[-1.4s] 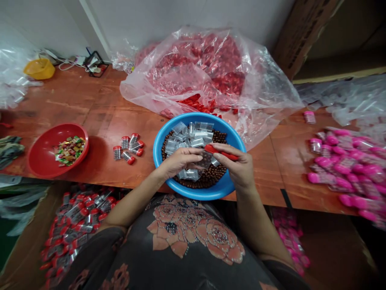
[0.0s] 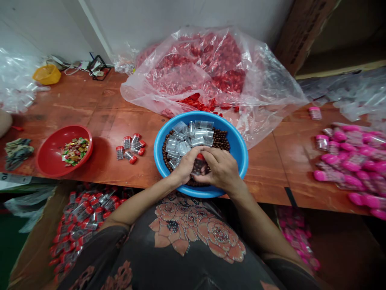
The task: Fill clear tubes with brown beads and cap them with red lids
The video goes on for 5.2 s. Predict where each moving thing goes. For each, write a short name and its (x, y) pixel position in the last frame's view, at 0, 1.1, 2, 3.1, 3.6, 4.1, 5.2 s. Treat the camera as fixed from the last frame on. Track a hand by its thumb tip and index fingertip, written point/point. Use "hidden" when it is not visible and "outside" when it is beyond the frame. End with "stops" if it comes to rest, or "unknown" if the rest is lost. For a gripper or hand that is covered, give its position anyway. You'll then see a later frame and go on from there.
clear tube of brown beads: hidden hidden hidden hidden (217, 160) (211, 156) (225, 155)
left hand: (201, 148)/(212, 147) (198, 137)/(207, 159) (142, 141)/(137, 136) (175, 161)/(180, 159) (208, 157)/(211, 152) (210, 158)/(210, 157) (219, 160)/(225, 152)
right hand: (193, 171)/(198, 155) (194, 170)/(198, 144) (186, 168)/(184, 146) (240, 131)/(237, 129) (215, 117)/(213, 110) unknown

